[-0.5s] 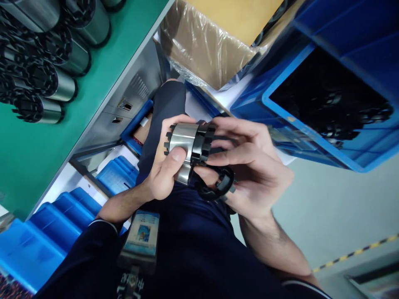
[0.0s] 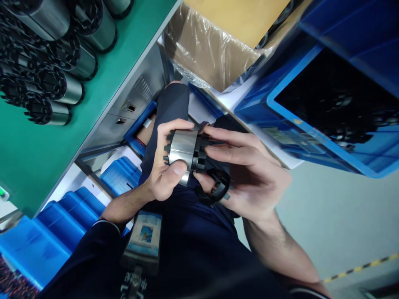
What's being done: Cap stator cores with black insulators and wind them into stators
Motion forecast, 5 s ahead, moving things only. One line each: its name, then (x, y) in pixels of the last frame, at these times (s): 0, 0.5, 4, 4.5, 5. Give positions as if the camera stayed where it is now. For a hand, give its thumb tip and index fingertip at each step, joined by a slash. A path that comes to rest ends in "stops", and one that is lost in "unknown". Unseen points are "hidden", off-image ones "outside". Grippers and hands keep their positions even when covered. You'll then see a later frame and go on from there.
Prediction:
steel stator core: (184, 148) (181, 152) (29, 129) outside hidden
steel stator core: (185, 180) (184, 185) (18, 147) hidden hidden
blue bin of black insulators: (365, 29) (365, 29) hidden hidden outside

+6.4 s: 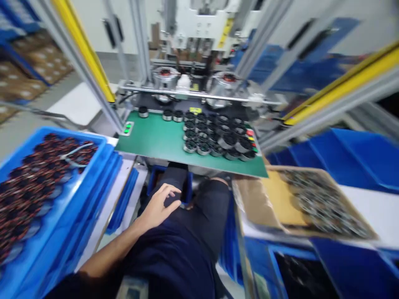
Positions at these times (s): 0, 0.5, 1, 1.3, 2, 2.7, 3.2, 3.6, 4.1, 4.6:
blue-handled cutting pliers: (75, 155) (76, 158) (72, 161) (64, 141) (248, 175) (309, 164) (184, 152) (154, 126) (149, 133) (149, 133)
left hand: (176, 200)/(178, 194) (83, 166)/(79, 178) (76, 166)/(72, 175) (68, 155)/(66, 168) (188, 134)/(178, 122) (173, 123)/(162, 120) (189, 148)/(186, 155) (163, 122)/(152, 129) (190, 150)/(177, 126) (198, 157)/(193, 133)

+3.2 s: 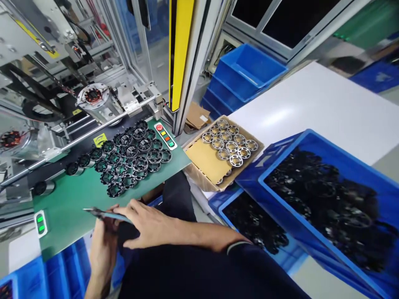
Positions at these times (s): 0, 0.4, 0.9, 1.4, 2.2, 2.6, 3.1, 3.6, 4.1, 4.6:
blue-handled cutting pliers: (107, 215) (63, 207) (70, 209) (70, 209) (70, 209) (70, 209) (76, 201) (100, 213) (142, 222) (148, 205)
left hand: (104, 215)/(114, 212) (59, 209)/(65, 209) (119, 195)/(89, 183) (134, 187)/(111, 174) (135, 187)/(112, 172) (117, 192)/(93, 182) (71, 218)/(73, 219) (100, 228)/(103, 231) (142, 237)/(138, 235) (155, 229)/(154, 224)
right hand: (121, 246)/(113, 213) (178, 139)/(165, 131) (162, 128)/(154, 128) (157, 135)/(156, 132) (156, 137)/(155, 133) (156, 140)/(157, 132) (169, 142)/(171, 132) (169, 162)/(173, 156) (152, 173)/(155, 171) (135, 235)/(135, 206)

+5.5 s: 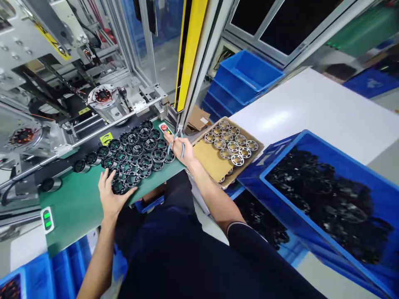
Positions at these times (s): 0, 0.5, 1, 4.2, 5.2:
blue-handled cutting pliers: (175, 142) (168, 133) (168, 138) (38, 122) (39, 129)
right hand: (176, 132)/(167, 138) (165, 129)/(162, 134) (166, 132)/(164, 137) (39, 129)/(40, 124) (39, 133)/(47, 127)

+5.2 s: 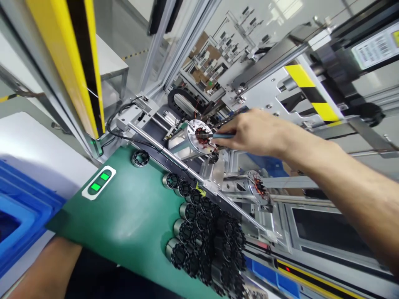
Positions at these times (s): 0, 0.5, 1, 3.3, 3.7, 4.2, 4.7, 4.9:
blue-handled cutting pliers: (215, 135) outside outside outside stops
copper-wound stator: (201, 135) (201, 135) (201, 135) (120, 199) (121, 174) (119, 180) stops
copper-wound stator: (260, 187) (260, 187) hidden (324, 191) (155, 218) (129, 203) (139, 199) (139, 199)
right hand: (212, 138)/(217, 140) outside outside (278, 197)/(281, 195) (147, 231)/(155, 214) (125, 230)/(133, 202) (178, 296)/(174, 279) (183, 268)/(181, 255)

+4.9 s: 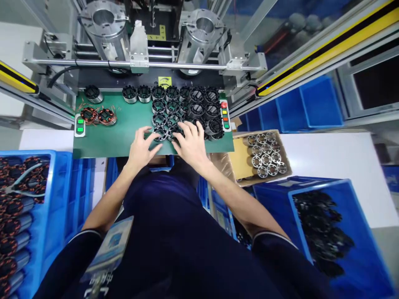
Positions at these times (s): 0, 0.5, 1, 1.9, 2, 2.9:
stator core with black caps: (160, 134) (150, 138) (153, 156) (168, 179) (166, 178) (143, 144)
stator core with black caps: (175, 134) (178, 137) (183, 142) (168, 145) (168, 144) (215, 3)
left hand: (160, 143)/(159, 136) (153, 144)/(148, 141) (161, 169)/(152, 161) (176, 207)/(175, 154) (173, 209)/(172, 153) (146, 157)/(138, 140)
right hand: (173, 141)/(171, 137) (179, 149)/(178, 134) (183, 155)/(181, 129) (165, 146)/(158, 146) (168, 145)/(159, 144) (206, 33)/outside

